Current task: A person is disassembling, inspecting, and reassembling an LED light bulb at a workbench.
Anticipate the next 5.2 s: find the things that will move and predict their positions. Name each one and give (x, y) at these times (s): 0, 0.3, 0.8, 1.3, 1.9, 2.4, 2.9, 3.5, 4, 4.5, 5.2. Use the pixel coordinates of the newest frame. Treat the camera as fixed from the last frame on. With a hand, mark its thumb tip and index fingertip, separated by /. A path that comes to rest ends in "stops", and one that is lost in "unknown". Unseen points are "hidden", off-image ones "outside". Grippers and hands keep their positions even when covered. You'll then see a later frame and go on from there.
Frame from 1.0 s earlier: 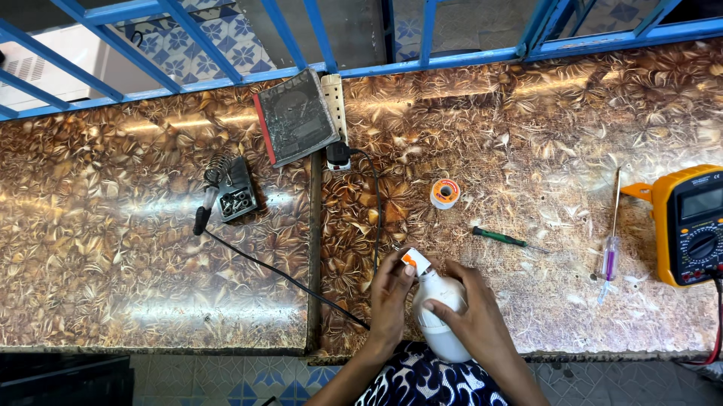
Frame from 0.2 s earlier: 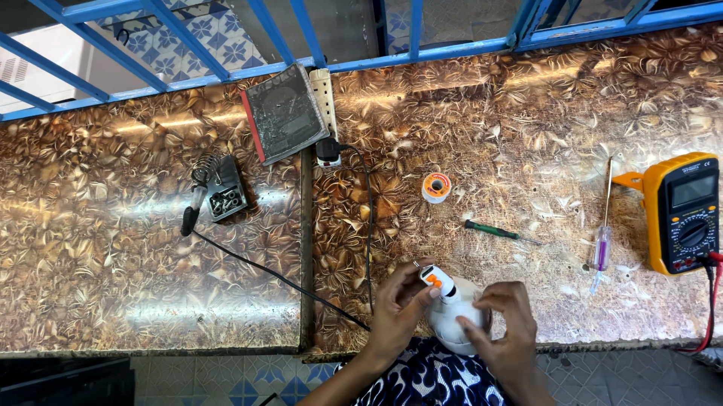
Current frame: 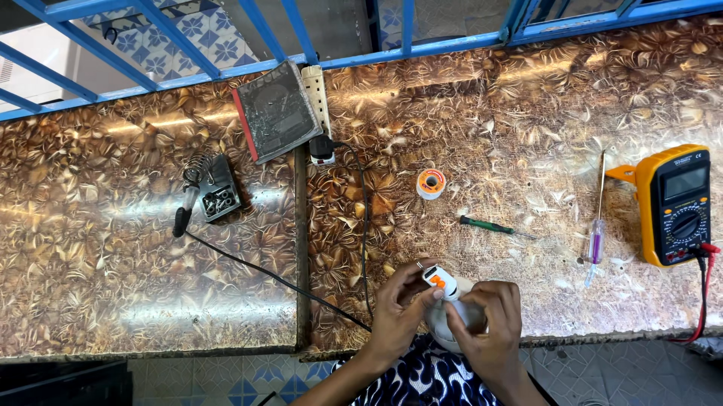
white LED light bulb: (451, 321) (452, 321) (454, 314) (455, 313) (456, 311) (462, 314) (474, 319) (468, 320) (462, 317) stops
white bulb socket cap with orange switch and hook: (439, 281) (442, 281) (444, 280) (442, 281) (443, 282) (447, 286) (462, 289) (462, 291) (467, 293) (468, 294) (464, 300)
left hand: (440, 291)/(436, 262) (445, 296)/(436, 261) (448, 294)/(438, 262) (448, 295)/(433, 264) (450, 296)/(433, 264) (451, 298)/(441, 266) (460, 300)/(460, 268) (457, 302)/(462, 274) (468, 319)/(453, 278) (467, 311)/(460, 290) (465, 320)/(456, 296)
right hand: (443, 311)/(464, 300) (465, 302)/(469, 298) (447, 311)/(468, 296) (463, 300)/(469, 296) (449, 309)/(465, 298) (483, 288)/(483, 286) (474, 261)/(474, 261) (474, 301)/(461, 267) (467, 300)/(472, 278) (476, 303)/(473, 282) (476, 308)/(468, 291)

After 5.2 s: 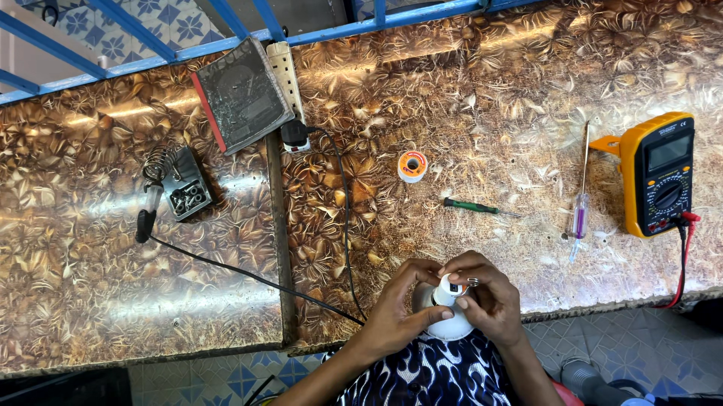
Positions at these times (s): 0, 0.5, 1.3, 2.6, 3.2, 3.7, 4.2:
white bulb socket cap with orange switch and hook: (448, 290) (451, 293) (461, 278) (455, 283) (455, 285) stops
purple-handled screwdriver: (583, 191) (583, 191) (583, 191) (583, 191) (587, 193) (640, 206) (591, 236)
left hand: (450, 311)/(440, 285) (454, 318)/(443, 292) (451, 297)/(454, 279) (448, 301)/(456, 261) (453, 310)/(454, 265) (453, 320)/(456, 272) (451, 316)/(460, 268)
right hand: (461, 297)/(452, 280) (462, 303)/(455, 286) (474, 283)/(470, 264) (469, 284)/(456, 264) (587, 205)/(613, 196) (628, 219)/(654, 211) (620, 235)/(627, 244)

